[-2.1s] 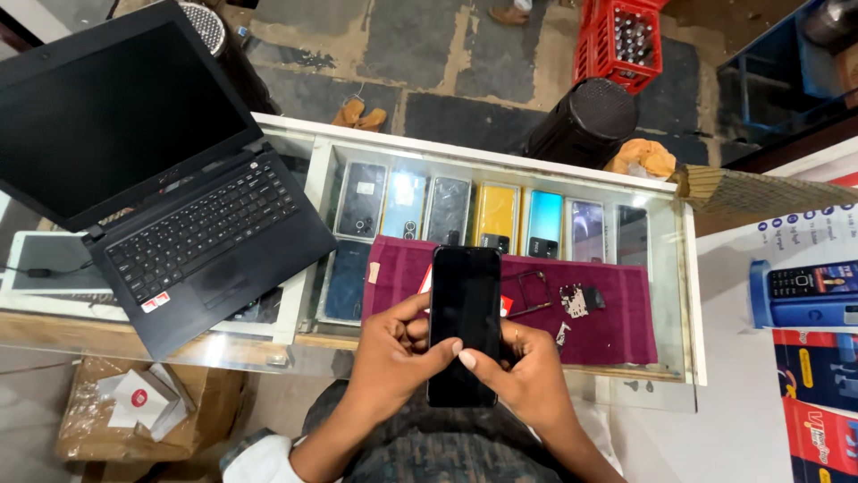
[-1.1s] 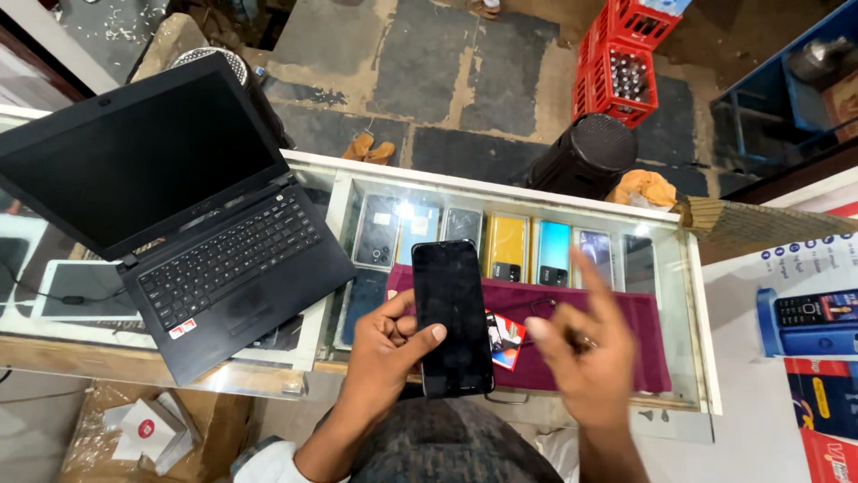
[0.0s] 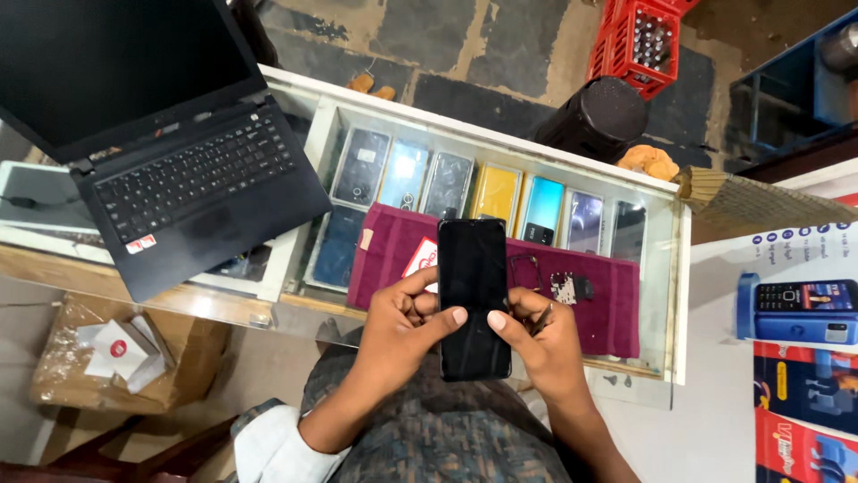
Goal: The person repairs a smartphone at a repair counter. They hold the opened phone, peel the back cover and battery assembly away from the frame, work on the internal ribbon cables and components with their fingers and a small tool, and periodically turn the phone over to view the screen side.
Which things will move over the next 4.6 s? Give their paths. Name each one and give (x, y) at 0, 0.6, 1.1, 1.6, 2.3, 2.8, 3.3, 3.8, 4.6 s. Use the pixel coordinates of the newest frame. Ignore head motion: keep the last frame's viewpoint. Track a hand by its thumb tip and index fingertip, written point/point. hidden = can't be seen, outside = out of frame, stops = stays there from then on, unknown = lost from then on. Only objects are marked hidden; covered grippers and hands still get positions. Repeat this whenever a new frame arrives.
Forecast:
black smartphone with open back: (473, 299) (466, 311) (422, 300) (400, 297) (397, 281) (400, 281) (400, 279) (406, 284) (411, 282)
metal tweezers: (542, 318) (551, 329) (507, 319) (481, 314) (456, 316) (475, 301) (476, 298) (489, 300) (497, 307)
left hand: (462, 316)/(463, 272) (433, 325)/(446, 285) (389, 312)/(405, 272) (367, 304)/(388, 270) (373, 296)/(389, 262) (371, 291)/(388, 257) (370, 287)/(389, 256) (374, 290)/(394, 257) (377, 302)/(394, 256)
right hand: (495, 317)/(492, 317) (503, 336)/(487, 324) (458, 326)/(449, 314) (436, 321)/(427, 310) (398, 331)/(408, 290) (434, 305)/(427, 291) (437, 301)/(428, 289) (450, 311)/(435, 295) (453, 324)/(442, 305)

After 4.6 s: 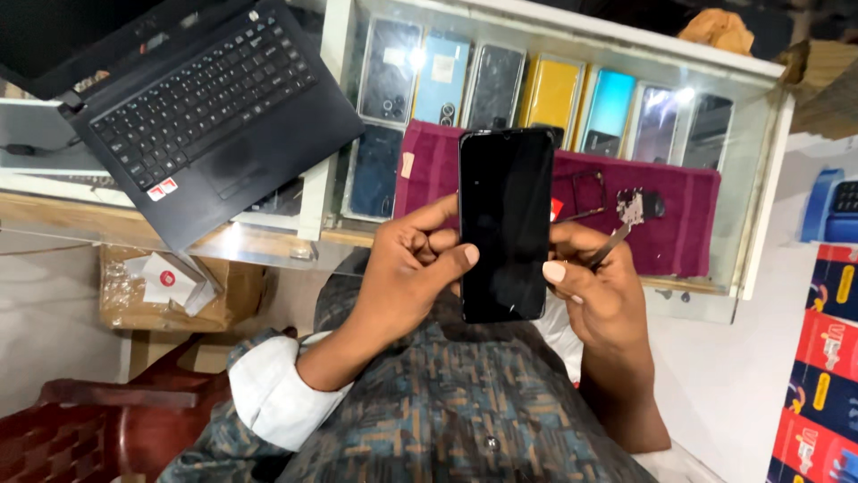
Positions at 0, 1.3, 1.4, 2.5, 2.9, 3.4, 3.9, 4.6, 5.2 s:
black smartphone with open back: (504, 225) (520, 226) (528, 227) (553, 231) (530, 232) (527, 225) (537, 228) (514, 220) (517, 217)
metal tweezers: (605, 250) (614, 273) (624, 274) hidden hidden hidden hidden (595, 244) (606, 251)
left hand: (472, 252)/(483, 197) (487, 244)/(503, 200) (497, 244)/(515, 197) (538, 252)/(546, 206) (509, 254)/(515, 209) (508, 246)/(514, 203) (518, 250)/(523, 205) (502, 238)/(497, 203) (500, 241)/(504, 208)
right hand: (553, 269)/(534, 246) (557, 274)/(551, 248) (563, 274)/(556, 248) (566, 275)/(574, 262) (547, 271)/(561, 274) (548, 269)/(562, 278) (555, 265)/(547, 255) (534, 255)/(533, 250) (541, 253)/(541, 245)

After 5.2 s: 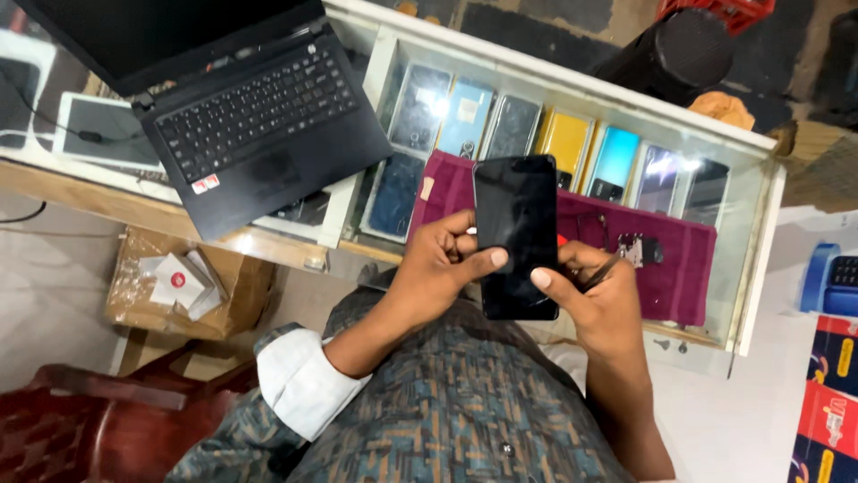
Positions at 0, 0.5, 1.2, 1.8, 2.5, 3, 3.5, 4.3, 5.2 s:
black smartphone with open back: (517, 237) (525, 250) (552, 280) (492, 274) (420, 271) (391, 270) (387, 244) (462, 259) (523, 249)
silver phone battery with yellow edges: hidden hidden hidden hidden (422, 290) (388, 290) (380, 267) (454, 279) (526, 271)
metal tweezers: (597, 275) (614, 286) (651, 328) (598, 328) (579, 316) (506, 299) (523, 291) (547, 280) (690, 275)
left hand: (500, 255)/(506, 228) (494, 250)/(514, 241) (518, 289)/(538, 275) (475, 277)/(493, 251) (372, 229)/(463, 208) (379, 299)/(437, 228) (377, 299)/(417, 261) (455, 282)/(502, 245) (477, 202)/(565, 206)
right hand: (537, 273)/(538, 266) (560, 284)/(555, 279) (594, 325)/(587, 323) (547, 320)/(539, 293) (523, 298)/(521, 280) (453, 274)/(463, 262) (410, 244)/(410, 230) (504, 254)/(515, 244) (677, 279)/(684, 264)

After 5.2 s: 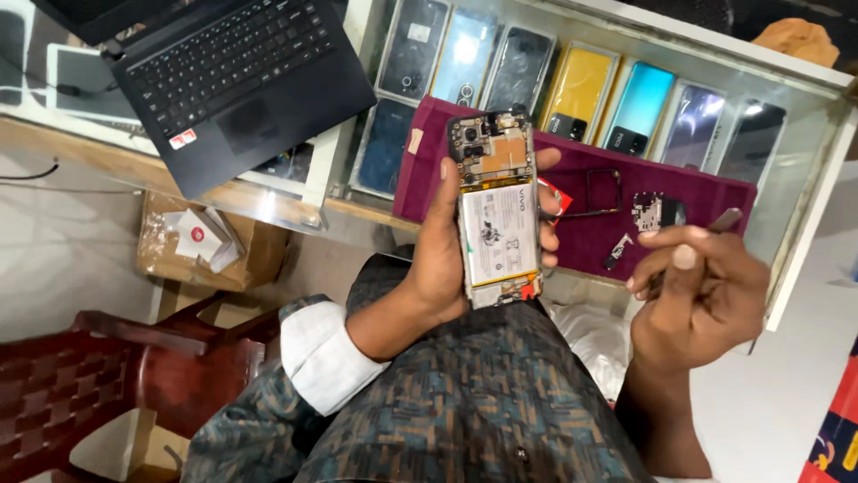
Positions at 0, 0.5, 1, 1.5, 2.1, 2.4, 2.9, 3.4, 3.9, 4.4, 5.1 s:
black smartphone with open back: (497, 208) (544, 225) (561, 237) (581, 246) (538, 239) (529, 236) (490, 213) (404, 181) (361, 170) (305, 151) (341, 163)
silver phone battery with yellow edges: (500, 233) (546, 249) (565, 262) (582, 270) (566, 258) (588, 235) (583, 208) (532, 183) (467, 202) (446, 195) hidden
metal tweezers: (697, 241) (731, 327) (673, 389) (688, 376) (643, 399) (671, 364) (683, 260) (621, 230) (515, 208) (492, 221) hidden
left hand: (440, 153)/(552, 158) (486, 169)/(602, 167) (506, 194)/(605, 174) (534, 209)/(624, 177) (493, 202)/(575, 167) (527, 223)/(560, 167) (443, 169)/(537, 143) (332, 135)/(447, 112) (279, 129)/(409, 105) (219, 117)/(355, 92) (326, 151)/(401, 101)
right hand: (681, 247)/(692, 228) (703, 334)/(689, 300) (581, 352)/(589, 336) (593, 349)/(594, 339) (570, 326)/(584, 323) (619, 297)/(633, 283) (660, 243)/(655, 230) (584, 200)/(584, 193) (480, 174)/(478, 166) (488, 184)/(470, 192) (453, 191)/(459, 174)

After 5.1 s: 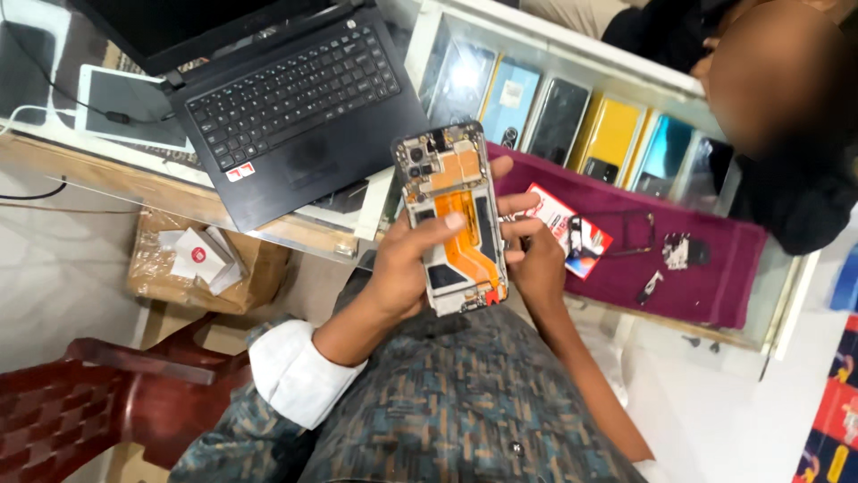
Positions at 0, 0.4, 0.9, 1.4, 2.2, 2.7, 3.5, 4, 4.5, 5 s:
black smartphone with open back: (452, 219) (460, 222) (461, 214) (480, 223) (501, 223) (509, 224) (509, 234) (515, 238) (528, 234) (531, 231)
left hand: (453, 212)/(502, 162) (464, 237)/(506, 175) (473, 233)/(506, 166) (485, 244)/(524, 172) (504, 241)/(533, 181) (510, 243)/(541, 187) (527, 271)/(543, 188) (545, 277)/(555, 189) (549, 272)/(568, 186) (545, 263)/(567, 208)
right hand: (507, 231)/(513, 215) (523, 230)/(529, 217) (635, 385)/(592, 385) outside (533, 287)/(536, 267) (539, 269)/(551, 262) (545, 292)/(559, 275) (554, 286)/(564, 277) (563, 287)/(572, 274) (563, 283)/(571, 265)

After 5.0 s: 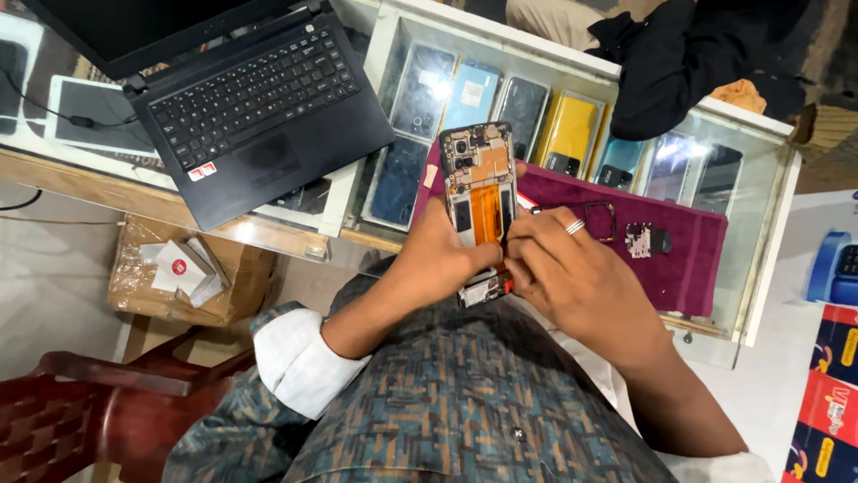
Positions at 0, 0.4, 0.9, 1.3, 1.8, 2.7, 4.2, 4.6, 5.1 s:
black smartphone with open back: (480, 215) (468, 215) (481, 226) (494, 238) (504, 245) (507, 254) (482, 262) (476, 262) (479, 268)
left hand: (498, 248)/(515, 192) (482, 244)/(500, 185) (488, 255)/(515, 187) (500, 265)/(524, 204) (504, 272)/(532, 221) (507, 278)/(534, 219) (481, 286)/(510, 244) (478, 285)/(514, 236) (480, 293)/(518, 259)
right hand: (511, 265)/(516, 245) (508, 266)/(510, 244) (520, 271)/(528, 261) (528, 274)/(536, 267) (536, 286)/(538, 271) (535, 280)/(546, 278) (511, 291)/(519, 283) (509, 283)/(513, 280) (521, 258)/(520, 261)

